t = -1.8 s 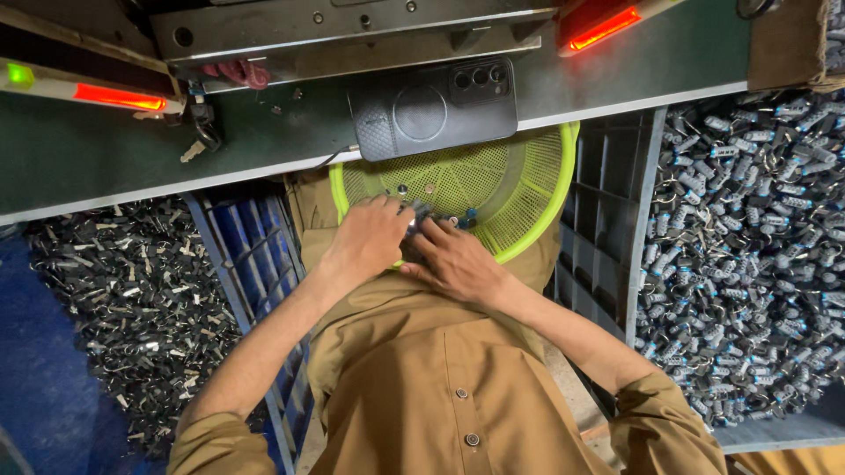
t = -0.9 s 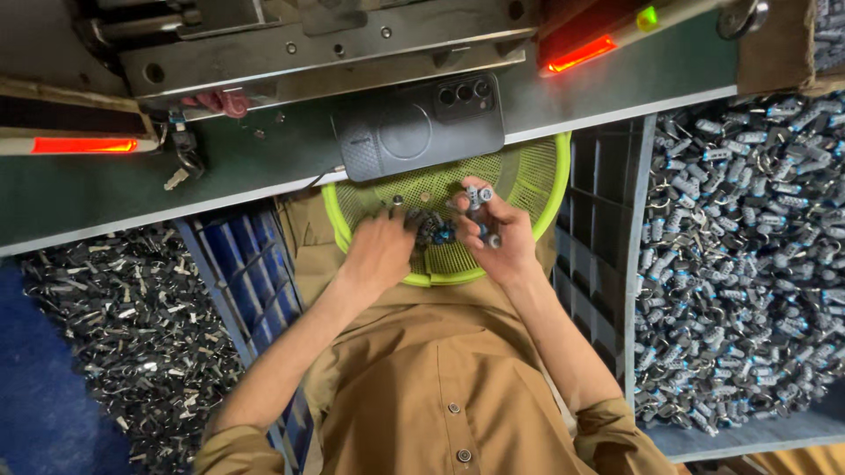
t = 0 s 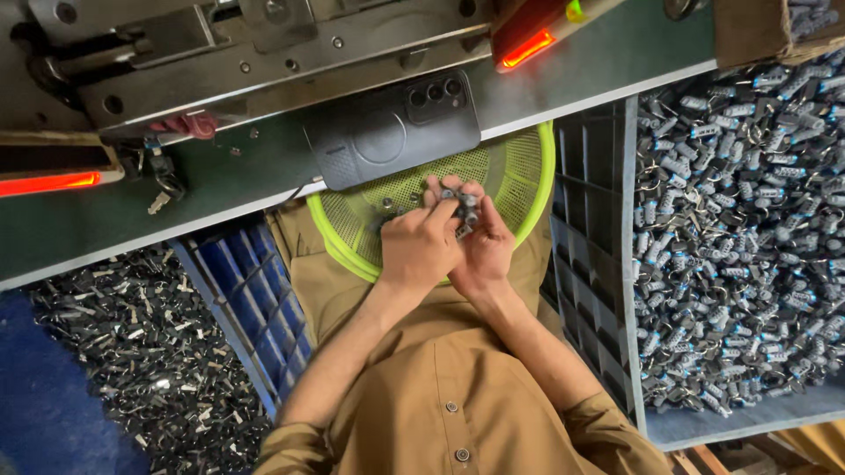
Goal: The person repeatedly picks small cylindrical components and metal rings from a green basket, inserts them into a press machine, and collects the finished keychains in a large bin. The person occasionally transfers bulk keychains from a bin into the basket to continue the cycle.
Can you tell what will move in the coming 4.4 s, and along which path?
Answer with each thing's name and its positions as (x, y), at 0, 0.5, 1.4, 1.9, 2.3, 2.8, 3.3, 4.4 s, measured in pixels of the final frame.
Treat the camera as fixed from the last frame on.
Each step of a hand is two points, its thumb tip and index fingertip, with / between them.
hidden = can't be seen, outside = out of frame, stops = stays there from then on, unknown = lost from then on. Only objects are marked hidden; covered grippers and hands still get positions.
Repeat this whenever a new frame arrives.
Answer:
handful of grey lock cylinders: (462, 211) (459, 234) hidden hidden hidden hidden hidden hidden
few grey lock cylinders: hidden hidden (420, 271) (557, 196) outside hidden hidden hidden
left hand: (457, 219)/(458, 204) (445, 239)/(450, 226) (443, 249)/(445, 244) (525, 278)/(532, 271) (444, 259)/(443, 252) (402, 228)/(403, 202) (389, 244)/(406, 232) (419, 244)/(416, 226)
right hand: (489, 194)/(468, 189) (450, 232)/(445, 238) (796, 74)/(780, 75) (596, 168)/(585, 161) outside (465, 226)/(456, 194) (467, 218)/(455, 208) (475, 223)/(469, 215)

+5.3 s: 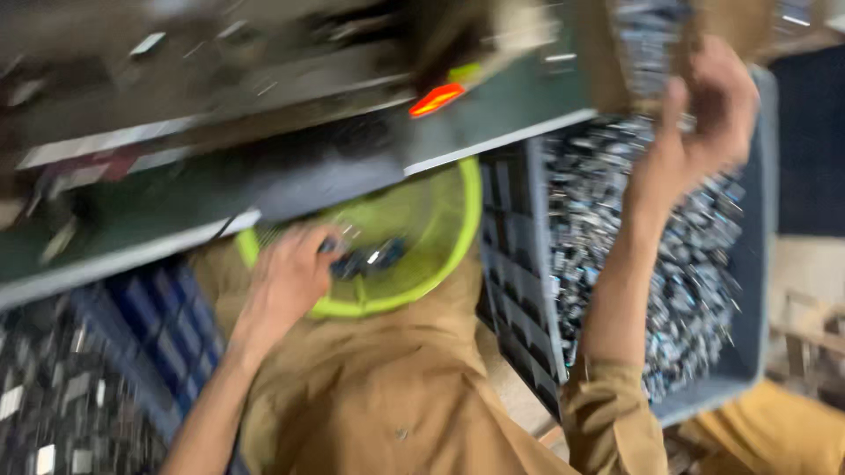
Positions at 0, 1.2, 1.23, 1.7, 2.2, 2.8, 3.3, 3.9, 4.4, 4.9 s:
green plastic mesh basket: (363, 227) (363, 227) (363, 227) (363, 227) (363, 227) (363, 227) (356, 224) (361, 222) (423, 274) outside
handful of grey lock cylinders: hidden (330, 253) (333, 251) (406, 257) (416, 247) (416, 250) (777, 61) hidden hidden hidden
single grey cylinder with black key: hidden hidden hidden hidden hidden hidden hidden hidden (356, 361) (344, 303)
left hand: (334, 253)/(334, 239) (343, 255)/(348, 253) (342, 252)/(350, 253) (363, 235)/(384, 246) (405, 280)/(409, 276) (424, 273)/(426, 271) (311, 246)/(321, 214) (321, 266)/(321, 251) (351, 363)/(356, 351) (343, 311)/(347, 289)
right hand: (653, 84)/(670, 81) (381, 276)/(376, 264) (380, 275)/(376, 263) (438, 242)/(424, 242) (434, 228)/(428, 231) (431, 230)/(424, 241) (821, 44)/(803, 45) (462, 240)/(473, 224) (520, 302)/(508, 297) outside

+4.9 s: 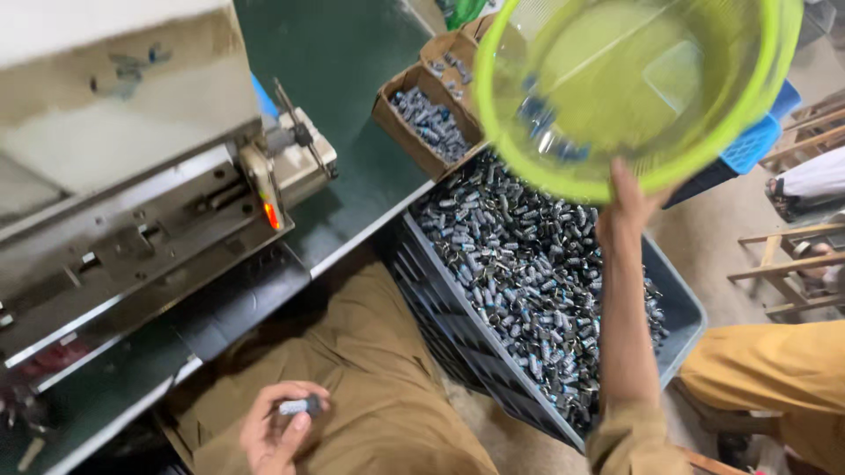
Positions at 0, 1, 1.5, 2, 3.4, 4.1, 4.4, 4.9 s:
green plastic mesh basket: (631, 73) (650, 126) (466, 329) (390, 361) (301, 347) stops
single grey cylinder with black key: (300, 405) hidden hidden (247, 403) (298, 371) hidden hidden hidden
left hand: (300, 412)/(299, 392) (344, 388)/(353, 382) (323, 400)/(340, 385) (271, 390)/(260, 384) (318, 392)/(305, 374) (363, 355)/(361, 343) (466, 264)/(460, 211) (480, 258)/(468, 187)
right hand: (615, 161)/(677, 140) (610, 238)/(666, 228) (570, 356)/(544, 346) (470, 343)/(455, 336) (402, 306)/(399, 301) (474, 373)/(474, 361) (505, 209)/(553, 150) (480, 261)/(510, 181)

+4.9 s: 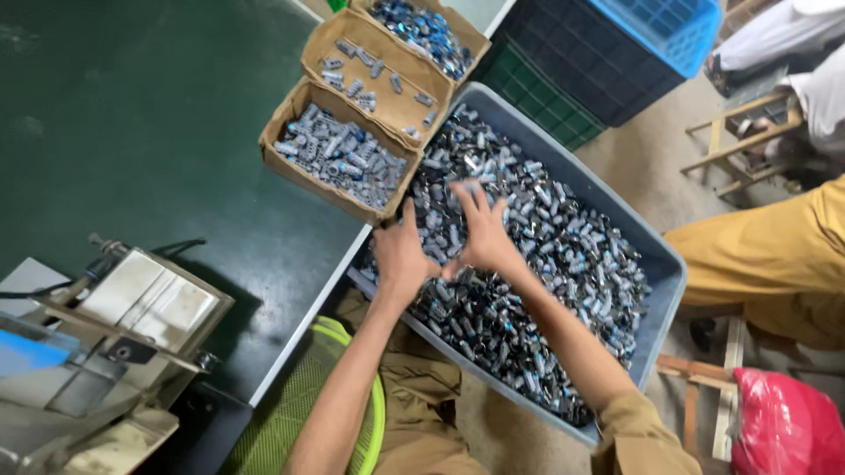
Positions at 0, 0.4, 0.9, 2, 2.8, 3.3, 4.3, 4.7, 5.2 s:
handful of lock cylinder keychains: hidden (443, 241) (447, 250) (481, 241) (290, 455) (283, 439) stops
handful of lock cylinder keychains: hidden hidden hidden hidden hidden hidden (449, 224) (456, 231) (473, 228)
left hand: (441, 271)/(407, 194) (446, 280)/(430, 211) (440, 292)/(433, 219) (464, 282)/(474, 207) outside/(274, 447) (429, 259)/(403, 219) (446, 262)/(417, 188) (449, 264)/(440, 203) (483, 255)/(453, 200)
right hand: (441, 278)/(452, 176) (431, 288)/(450, 195) (433, 292)/(453, 211) (464, 283)/(493, 214) outside/(294, 429) (430, 146)/(454, 96) (459, 268)/(448, 183) (455, 255)/(451, 194) (469, 262)/(470, 200)

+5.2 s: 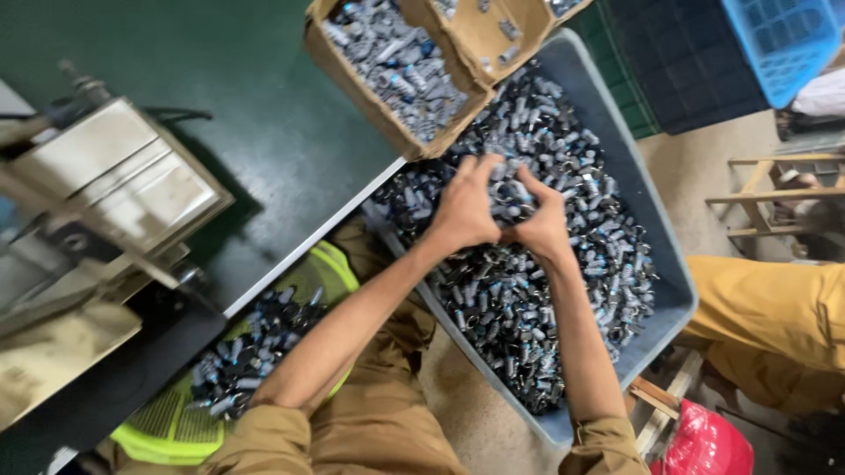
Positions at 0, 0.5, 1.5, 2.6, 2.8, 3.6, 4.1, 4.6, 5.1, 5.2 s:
handful of lock cylinder keychains: (510, 195) (473, 276) hidden hidden hidden hidden hidden hidden hidden hidden
handful of lock cylinder keychains: hidden hidden hidden (470, 251) (471, 240) (486, 244) (551, 227) (360, 365) hidden hidden
left hand: (511, 227)/(499, 157) (443, 331)/(451, 264) (363, 345)/(365, 309) (445, 241)/(460, 192) (444, 239)/(460, 190) (459, 271)/(476, 214) (532, 259)/(539, 194) (369, 407)/(322, 346) (267, 379)/(207, 332) (279, 396)/(211, 337)
right hand: (492, 230)/(515, 163) (464, 297)/(478, 249) (453, 302)/(506, 260) (445, 282)/(488, 229) (447, 270)/(490, 221) (462, 275)/(492, 229) (531, 266)/(554, 208) (368, 387)/(366, 321) (333, 356)/(326, 305) (381, 345)/(388, 309)

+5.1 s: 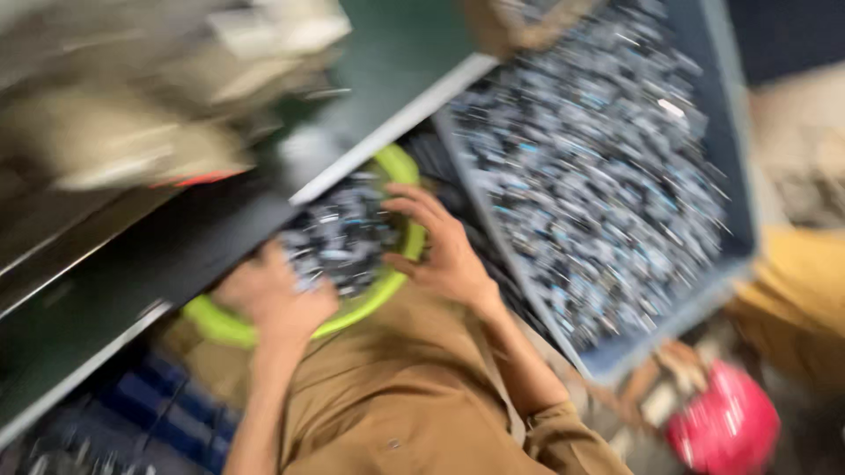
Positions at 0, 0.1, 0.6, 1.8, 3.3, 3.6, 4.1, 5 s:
green plastic mesh basket: (310, 244) (310, 244) (310, 244) (310, 244) (310, 244) (310, 244) (307, 242) (273, 275)
handful of lock cylinder keychains: hidden hidden hidden (605, 290) (462, 268) (326, 250) hidden hidden
left hand: (325, 282)/(274, 228) (338, 298)/(279, 232) (550, 296)/(590, 266) (569, 291)/(605, 255) (449, 309)/(452, 235) (333, 289)/(287, 232) (261, 320)/(216, 317) (187, 356)/(141, 358)
right hand: (393, 263)/(392, 209) (440, 259)/(453, 221) (555, 320)/(651, 275) (566, 312)/(644, 278) (454, 276)/(495, 228) (351, 256)/(331, 173) (402, 211)/(416, 186) (369, 226)/(383, 202)

